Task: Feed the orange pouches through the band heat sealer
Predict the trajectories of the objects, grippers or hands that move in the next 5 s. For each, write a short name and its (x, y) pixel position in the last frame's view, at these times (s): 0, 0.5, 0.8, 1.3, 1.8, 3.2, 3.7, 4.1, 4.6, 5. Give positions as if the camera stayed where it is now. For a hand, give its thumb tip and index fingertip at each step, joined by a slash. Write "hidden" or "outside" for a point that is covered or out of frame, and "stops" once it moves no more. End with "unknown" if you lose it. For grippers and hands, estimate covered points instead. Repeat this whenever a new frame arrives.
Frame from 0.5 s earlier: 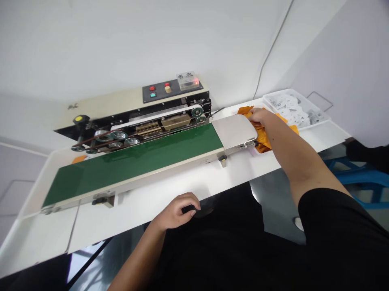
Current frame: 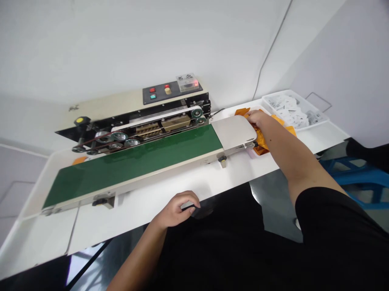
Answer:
stack of orange pouches: hidden (259, 118) (267, 116) (274, 119) (280, 121) (185, 177) (182, 177) (179, 189) (177, 200) (176, 200)
orange pouch: hidden hidden hidden hidden hidden (199, 175) (205, 163) (211, 163) (219, 127) (214, 120)
left hand: (195, 208)/(198, 208) (213, 195)/(215, 197) (234, 168)/(232, 170) (276, 96)/(264, 100) (281, 105)/(275, 104) (181, 173)/(181, 169) (181, 177)/(175, 169) (175, 190)/(173, 183) (173, 200)/(172, 194) (172, 201)/(171, 194)

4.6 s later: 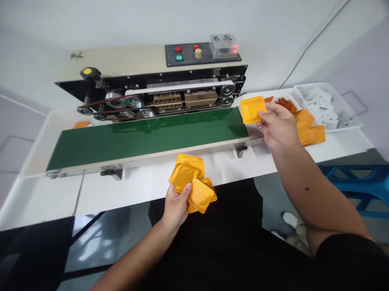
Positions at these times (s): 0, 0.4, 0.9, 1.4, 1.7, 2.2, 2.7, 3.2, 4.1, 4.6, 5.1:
stack of orange pouches: (193, 183) (192, 183) (191, 184) (193, 176) (194, 166) (189, 159) (185, 160) (185, 160) (183, 160) (180, 164) (182, 163)
orange pouch: (253, 110) (242, 100) (230, 101) (37, 138) (37, 138) (37, 138) (37, 138) (37, 138) (37, 138) (37, 138) hidden
orange pouch: hidden hidden hidden hidden (210, 176) (207, 168) (215, 163) (213, 163) (211, 152) (241, 102) (229, 103)
left hand: (190, 183)/(185, 176) (189, 183)/(185, 176) (188, 185)/(185, 178) (191, 178)/(188, 171) (194, 168)/(189, 162) (189, 162)/(183, 155) (188, 164)/(181, 155) (188, 163)/(182, 156) (180, 162)/(180, 158) (175, 166)/(175, 160) (177, 164)/(177, 160)
right hand: (257, 113)/(266, 108) (248, 104)/(256, 102) (242, 99)/(250, 100) (226, 175)/(227, 171) (215, 180)/(220, 169) (207, 176)/(214, 176) (218, 164)/(219, 162) (217, 162)/(218, 158) (217, 151)/(221, 149) (248, 104)/(250, 100) (239, 101)/(240, 99)

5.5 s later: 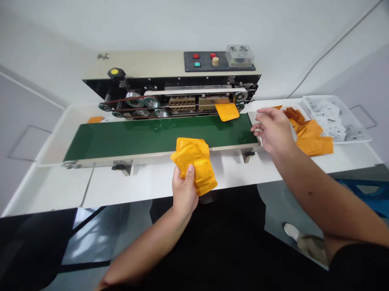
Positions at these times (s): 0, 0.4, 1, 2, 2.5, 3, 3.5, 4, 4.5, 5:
stack of orange pouches: (194, 163) (200, 162) (197, 160) (198, 161) (193, 171) (190, 169) (194, 168) (199, 171) (203, 169) (212, 170)
orange pouch: hidden hidden (209, 165) (239, 149) (264, 169) (264, 117) (251, 110) (239, 109) (217, 111) (217, 111)
left hand: (190, 165)/(189, 161) (197, 164)/(195, 161) (195, 162)/(193, 160) (191, 159)/(193, 155) (185, 174)/(185, 169) (182, 172)/(183, 168) (186, 170)/(187, 166) (192, 172)/(194, 166) (196, 168)/(199, 164) (210, 170)/(208, 163)
right hand: (252, 117)/(257, 115) (215, 180)/(217, 172) (212, 172)/(217, 170) (245, 148)/(248, 149) (261, 160)/(256, 160) (264, 119)/(270, 112) (251, 108)/(260, 97) (244, 98)/(255, 101) (229, 168)/(229, 166) (220, 168)/(223, 161)

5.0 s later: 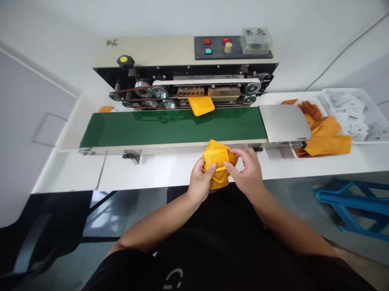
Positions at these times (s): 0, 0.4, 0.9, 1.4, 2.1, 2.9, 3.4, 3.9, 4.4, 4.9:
stack of orange pouches: (218, 163) (217, 166) (218, 166) (217, 165) (218, 166) (221, 168) (220, 168) (220, 171) (213, 170) (217, 179)
orange pouch: hidden (221, 155) (235, 147) (267, 115) (266, 98) (232, 102) stops
orange pouch: hidden hidden hidden hidden hidden hidden hidden hidden (239, 165) (275, 110)
left hand: (216, 164)/(214, 157) (217, 164)/(214, 157) (216, 164)/(212, 157) (214, 165)/(211, 158) (215, 166)/(213, 160) (218, 167)/(216, 161) (221, 168)/(217, 161) (215, 164)/(218, 162) (215, 165)/(214, 162) (218, 172)/(218, 169)
right hand: (227, 162)/(230, 155) (225, 158)/(230, 156) (237, 148)/(245, 135) (268, 123)/(275, 121) (260, 105)/(277, 99) (244, 158)/(244, 153) (229, 172)/(233, 170) (226, 174)/(224, 169) (242, 160)/(240, 156) (271, 106)/(279, 106)

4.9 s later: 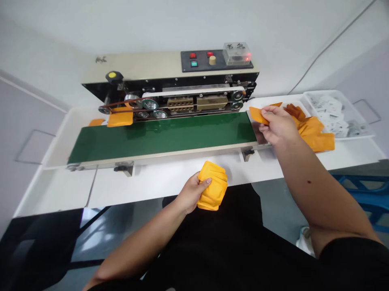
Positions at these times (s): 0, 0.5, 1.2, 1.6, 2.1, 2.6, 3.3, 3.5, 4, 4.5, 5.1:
stack of orange pouches: (212, 185) (212, 183) (214, 178) (216, 174) (215, 174) (211, 178) (211, 178) (211, 178) (216, 176) (217, 173) (213, 177)
orange pouch: (259, 116) (248, 104) (117, 121) (117, 121) (117, 121) (117, 121) (117, 121) (117, 121) (117, 121) (117, 121) hidden
orange pouch: hidden hidden hidden (224, 177) (227, 170) (258, 112) (243, 107) (94, 130) stops
left hand: (212, 178)/(212, 175) (211, 176)/(211, 174) (213, 172)/(213, 170) (218, 170)/(215, 167) (210, 165)/(212, 166) (207, 171)/(208, 170) (206, 170)/(208, 171) (206, 171)/(208, 171) (213, 168)/(213, 170) (213, 166)/(213, 167) (208, 170)/(209, 170)
right hand: (257, 111)/(265, 111) (251, 107)/(262, 97) unknown

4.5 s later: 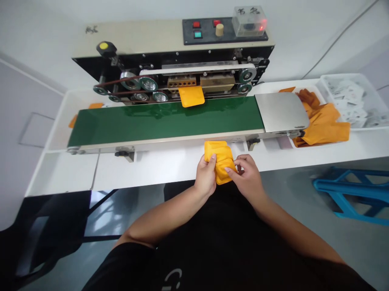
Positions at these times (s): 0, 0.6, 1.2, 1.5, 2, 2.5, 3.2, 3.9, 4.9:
stack of orange pouches: (219, 161) (215, 164) (214, 165) (214, 164) (213, 164) (216, 162) (214, 158) (206, 163) (211, 165)
orange pouch: hidden (269, 123) (272, 90) (264, 87) (250, 86) (227, 90) (227, 90) (203, 94) hidden
left hand: (215, 153)/(215, 154) (210, 157)/(212, 157) (210, 157)/(211, 157) (209, 157)/(210, 157) (209, 156)/(210, 156) (212, 155)/(213, 156) (212, 154)/(210, 153) (201, 158)/(201, 157) (206, 160)/(205, 158)
right hand: (227, 169)/(232, 170) (269, 121)/(276, 112) (277, 95)/(290, 81) (270, 91)/(277, 80) (261, 86)/(270, 83) (228, 174)/(232, 166) (224, 168)/(224, 167) (206, 90)/(211, 91) unknown

